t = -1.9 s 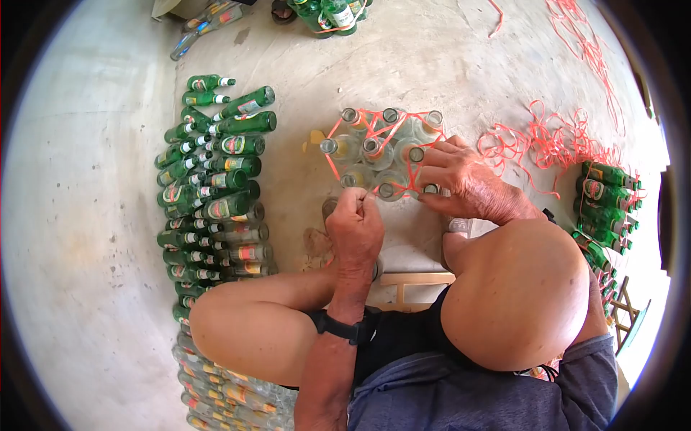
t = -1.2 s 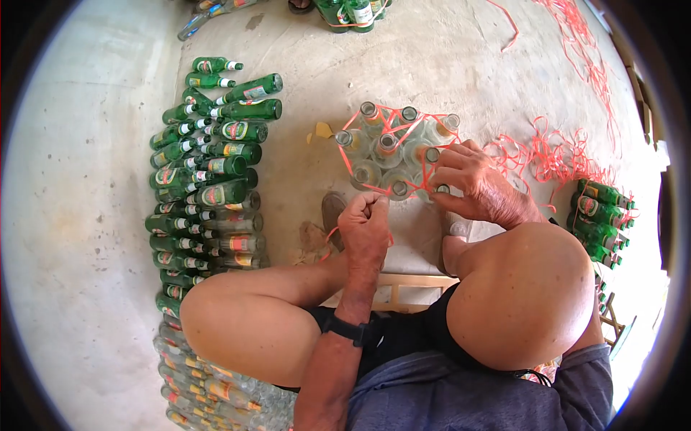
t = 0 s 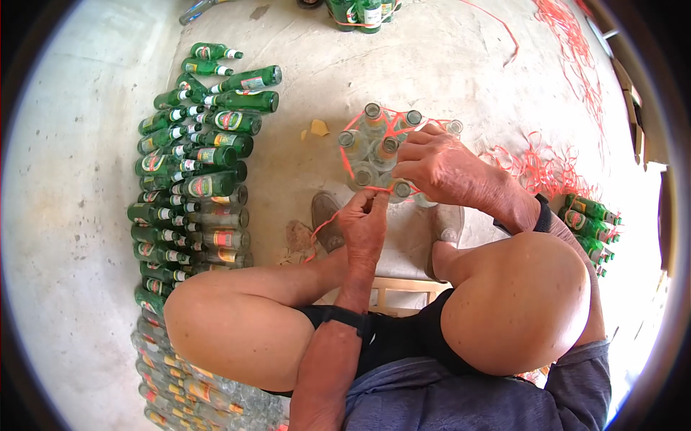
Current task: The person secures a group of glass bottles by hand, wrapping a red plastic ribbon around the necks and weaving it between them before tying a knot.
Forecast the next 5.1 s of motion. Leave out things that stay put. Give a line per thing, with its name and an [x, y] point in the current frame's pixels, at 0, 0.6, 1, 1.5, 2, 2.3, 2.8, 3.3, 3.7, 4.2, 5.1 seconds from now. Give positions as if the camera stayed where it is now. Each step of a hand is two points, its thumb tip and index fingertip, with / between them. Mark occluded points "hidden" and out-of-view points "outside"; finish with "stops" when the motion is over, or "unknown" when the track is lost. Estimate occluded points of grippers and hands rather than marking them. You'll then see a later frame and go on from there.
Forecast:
red plastic ribbon: [383, 190] [380, 188] [381, 189] [384, 186] [386, 186] [388, 186] [393, 184] stops
right hand: [415, 177]/[406, 175] [411, 183]/[395, 186] [409, 178]/[394, 181] [413, 175]/[410, 175] [404, 173]/[404, 170] [407, 169]/[403, 169] [420, 163]/[431, 159] [434, 153]/[442, 149] [441, 145]/[442, 144] [443, 140]/[442, 143] [446, 159]/[442, 154]

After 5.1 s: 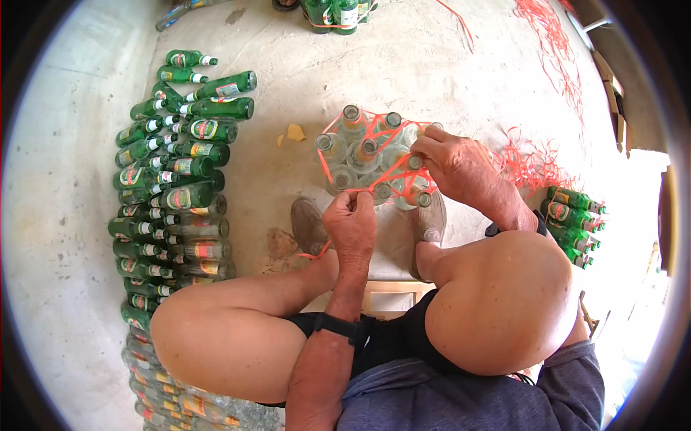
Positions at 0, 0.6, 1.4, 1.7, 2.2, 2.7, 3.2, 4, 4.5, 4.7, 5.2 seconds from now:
bundle of clear glass bottles: [377, 156] [376, 158] [372, 158] [375, 157] [378, 156] [380, 149] [377, 152] [394, 146] stops
red plastic ribbon: [373, 186] [367, 189] [358, 190] [357, 189] [363, 187] [365, 178] [357, 181] [377, 181] [376, 183] [370, 184] [364, 185]
left hand: [364, 192]/[369, 195] [350, 196]/[351, 203] [340, 195]/[340, 202] [337, 194]/[337, 202] [345, 185]/[339, 190] [348, 159]/[342, 165] [342, 160]/[338, 165] [368, 174]/[366, 180] [368, 174]/[362, 179] [362, 176]/[356, 180] [352, 182]/[349, 182]
right hand: [426, 161]/[422, 156] [426, 166]/[417, 155] [414, 177]/[409, 158] [413, 177]/[413, 163] [414, 178]/[418, 162] [416, 172]/[423, 160] [412, 215]/[396, 166] [437, 173]/[416, 160] stops

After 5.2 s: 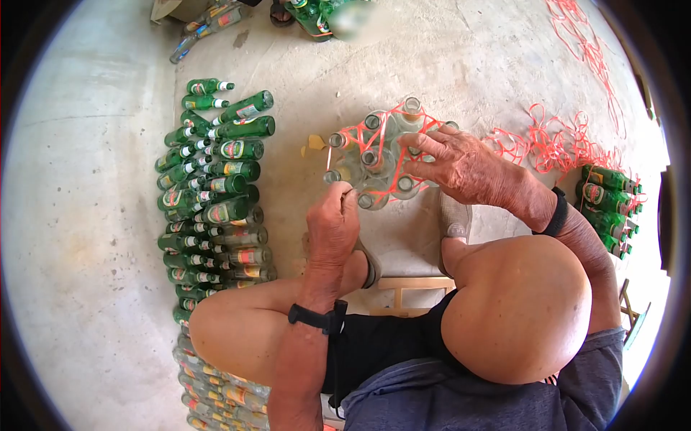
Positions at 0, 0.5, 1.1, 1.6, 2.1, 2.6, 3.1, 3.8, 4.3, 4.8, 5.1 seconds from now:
bundle of clear glass bottles: [389, 155] [389, 159] [385, 160] [377, 163] [377, 159] stops
red plastic ribbon: [365, 192] [351, 196] [349, 196] [351, 193] [348, 190] [349, 191] [348, 189] [349, 191] [355, 188] [358, 178] [357, 175]
left hand: [353, 191]/[351, 191] [348, 201]/[347, 205] [347, 205]/[349, 205] [349, 197]/[350, 195] [355, 184]/[357, 192] [356, 180]/[359, 192] [355, 181]/[360, 185] [350, 186]/[356, 191] [349, 187]/[356, 189] [354, 182]/[356, 190] [352, 180]/[357, 191]
right hand: [436, 173]/[409, 167] [435, 175]/[405, 172] [431, 177]/[402, 172] [380, 191]/[378, 189] [357, 187]/[358, 190] [360, 187]/[354, 187] [358, 185]/[359, 185] [359, 177]/[369, 173] [363, 172]/[369, 171] [366, 149]/[372, 146] [361, 143]/[367, 138]

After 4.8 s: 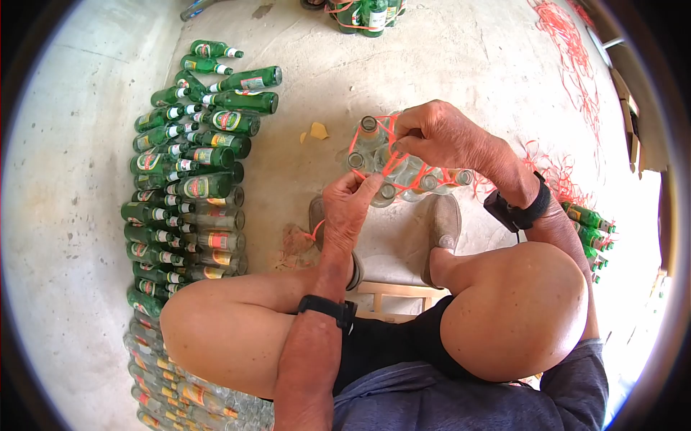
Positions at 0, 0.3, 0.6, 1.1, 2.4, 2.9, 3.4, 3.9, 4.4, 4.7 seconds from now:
red plastic ribbon: [385, 171] [384, 169] [383, 168] [379, 178] [359, 182] [366, 181] [381, 174] [379, 172] [370, 172] [367, 166]
left hand: [378, 175]/[377, 184] [375, 173]/[376, 185] [376, 171]/[378, 182] [369, 184]/[365, 201] [346, 185]/[342, 201] [354, 185]/[346, 201] [370, 172]/[362, 180] [372, 155]/[361, 159] [364, 153]/[354, 158] [361, 150]/[353, 154]
right hand: [404, 144]/[410, 142] [398, 137]/[405, 134] [399, 135]/[404, 131] [415, 147]/[408, 145] [396, 168]/[393, 152] [398, 170]/[395, 154] [397, 169]/[398, 152] [398, 169]/[394, 148] stops

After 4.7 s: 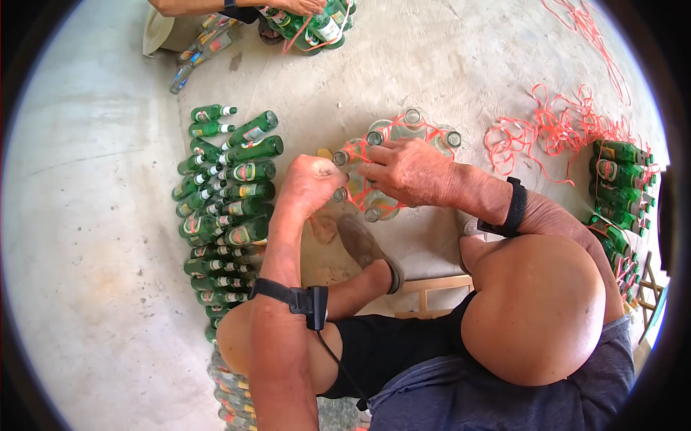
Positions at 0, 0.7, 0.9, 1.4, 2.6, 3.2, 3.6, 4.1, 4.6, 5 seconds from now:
red plastic ribbon: [353, 190] [345, 183] [342, 184] [336, 183] [338, 171] [340, 170] [340, 169] [338, 173] [340, 180] [345, 180]
left hand: [342, 179]/[338, 183] [334, 180]/[329, 184] [332, 179]/[330, 186] [326, 185]/[329, 187] [343, 172]/[343, 171] [347, 169]/[351, 173] [348, 173]/[354, 172] [345, 170]/[350, 172] stops
right hand: [380, 185]/[362, 167] [381, 183]/[361, 168] [382, 183]/[364, 169] [378, 181]/[365, 170] [371, 184]/[362, 175] [357, 187]/[353, 178] [354, 186]/[351, 180] [350, 190]/[343, 181] [345, 179]/[343, 172] [349, 167]/[352, 167]

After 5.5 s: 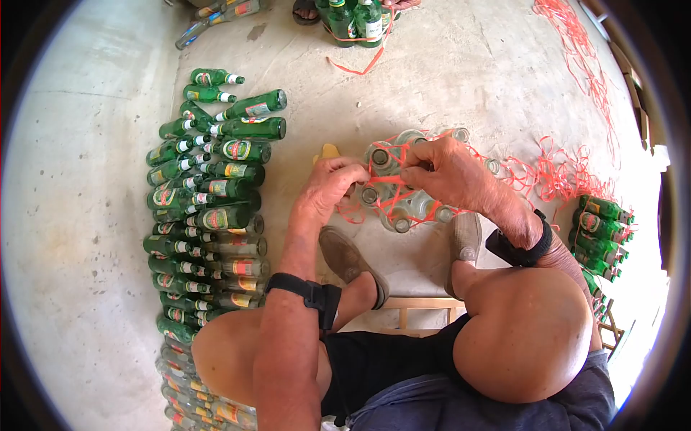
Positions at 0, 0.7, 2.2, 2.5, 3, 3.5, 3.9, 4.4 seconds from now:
red plastic ribbon: [382, 179] [396, 178] [376, 175] [375, 176] [375, 176] [372, 178] [371, 180] [367, 176]
left hand: [368, 175]/[369, 175] [386, 180]/[384, 180] [361, 169]/[356, 176] [362, 165]/[361, 171] [360, 165]/[351, 175] [368, 163]/[350, 173] [368, 163]/[355, 169] [359, 164]/[345, 169]
right hand: [408, 175]/[413, 176] [422, 173]/[423, 171] [415, 192]/[422, 183] [418, 194]/[425, 191] [417, 193]/[417, 182] [416, 204]/[405, 178] [421, 208]/[403, 174] [421, 209]/[402, 174]

